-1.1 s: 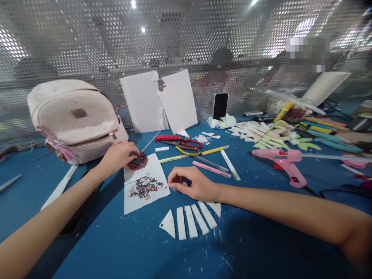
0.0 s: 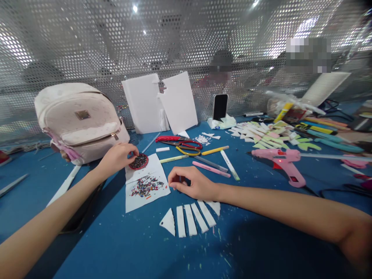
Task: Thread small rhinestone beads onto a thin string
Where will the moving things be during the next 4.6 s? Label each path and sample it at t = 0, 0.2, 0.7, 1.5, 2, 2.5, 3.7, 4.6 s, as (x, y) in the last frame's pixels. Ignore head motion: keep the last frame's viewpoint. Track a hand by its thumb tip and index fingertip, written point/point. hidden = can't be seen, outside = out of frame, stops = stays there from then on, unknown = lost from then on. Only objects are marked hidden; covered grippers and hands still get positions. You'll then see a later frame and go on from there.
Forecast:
thin beaded string: hidden hidden hidden hidden hidden (186, 179) (175, 177) (175, 178)
left hand: (135, 156)/(137, 157) (135, 157)/(138, 158) (135, 157)/(138, 158) (137, 156)/(137, 157) (145, 159)/(146, 160) (164, 188)/(164, 190) stops
right hand: (171, 185)/(172, 187) (171, 185)/(172, 187) (171, 186)/(171, 187) (170, 186)/(171, 188) (170, 185)/(171, 187) (176, 181)/(176, 181) (176, 177)/(177, 179) (176, 177)/(178, 179)

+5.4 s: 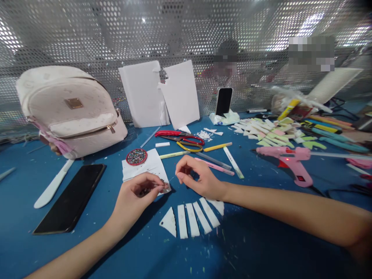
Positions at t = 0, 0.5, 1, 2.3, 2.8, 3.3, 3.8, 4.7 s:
thin beaded string: (179, 175) (178, 175) (179, 178) (180, 183) stops
left hand: (163, 186)/(163, 187) (162, 183)/(162, 186) (159, 181)/(159, 190) (164, 188)/(161, 199) (128, 159)/(132, 159) (130, 160)/(133, 161) (122, 159)/(133, 161) (122, 163)/(137, 147)
right hand: (178, 175)/(179, 177) (177, 175)/(178, 177) (175, 179)/(175, 179) stops

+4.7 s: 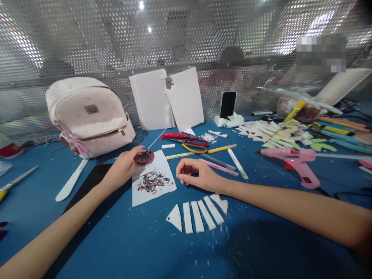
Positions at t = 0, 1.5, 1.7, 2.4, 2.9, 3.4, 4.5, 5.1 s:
left hand: (132, 162)/(145, 148) (138, 157)/(140, 159) (139, 157)/(140, 159) (138, 154)/(138, 155) (156, 160)/(159, 160) (170, 182)/(170, 182) stops
right hand: (178, 177)/(179, 178) (178, 178)/(179, 178) (178, 177)/(179, 178) (178, 177)/(179, 178) (179, 174)/(179, 174) (181, 170)/(183, 171) stops

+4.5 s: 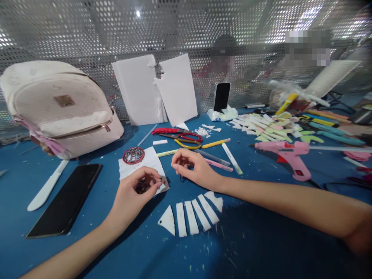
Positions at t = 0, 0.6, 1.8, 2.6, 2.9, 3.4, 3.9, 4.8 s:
thin beaded string: (182, 178) (182, 178) (182, 178) (180, 175) (181, 173) (176, 180) (175, 180) (170, 181)
right hand: (173, 166)/(175, 167) (173, 166)/(174, 167) (172, 165)/(174, 167) (172, 171)/(173, 173) (172, 173)/(171, 174) (172, 176)/(170, 177) (172, 176)/(170, 177) (168, 179)/(169, 182)

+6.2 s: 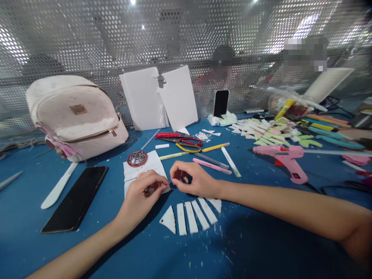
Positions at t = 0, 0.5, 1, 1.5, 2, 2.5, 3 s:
large black smartphone: (78, 197) (78, 197) (78, 197) (78, 197) (79, 204) (86, 202) (88, 200)
thin beaded string: (173, 184) (173, 181) (186, 199) (185, 206) stops
left hand: (164, 184)/(169, 186) (165, 186)/(171, 192) (168, 196)/(175, 198) (170, 199)/(176, 202) (168, 199)/(176, 198) (171, 201)/(176, 204) (170, 199)/(175, 201)
right hand: (174, 182)/(174, 182) (173, 176)/(174, 177) (124, 186)/(122, 184) (62, 198)/(53, 205) (87, 190)/(57, 210) (74, 212)/(70, 170) (80, 213)/(70, 172)

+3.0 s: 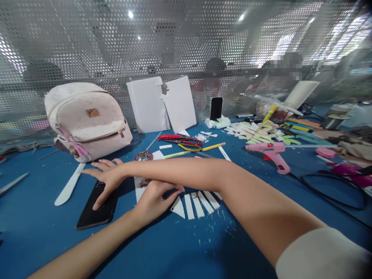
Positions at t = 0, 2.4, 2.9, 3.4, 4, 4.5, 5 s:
thin beaded string: (194, 196) (197, 187) (198, 185) (189, 182) (180, 179) (185, 177) (190, 179)
left hand: (179, 189)/(184, 191) (180, 191)/(186, 195) (181, 189)/(187, 193) (175, 180)/(179, 183) (173, 177)/(176, 180) (174, 177)/(177, 180) (171, 176)/(176, 178)

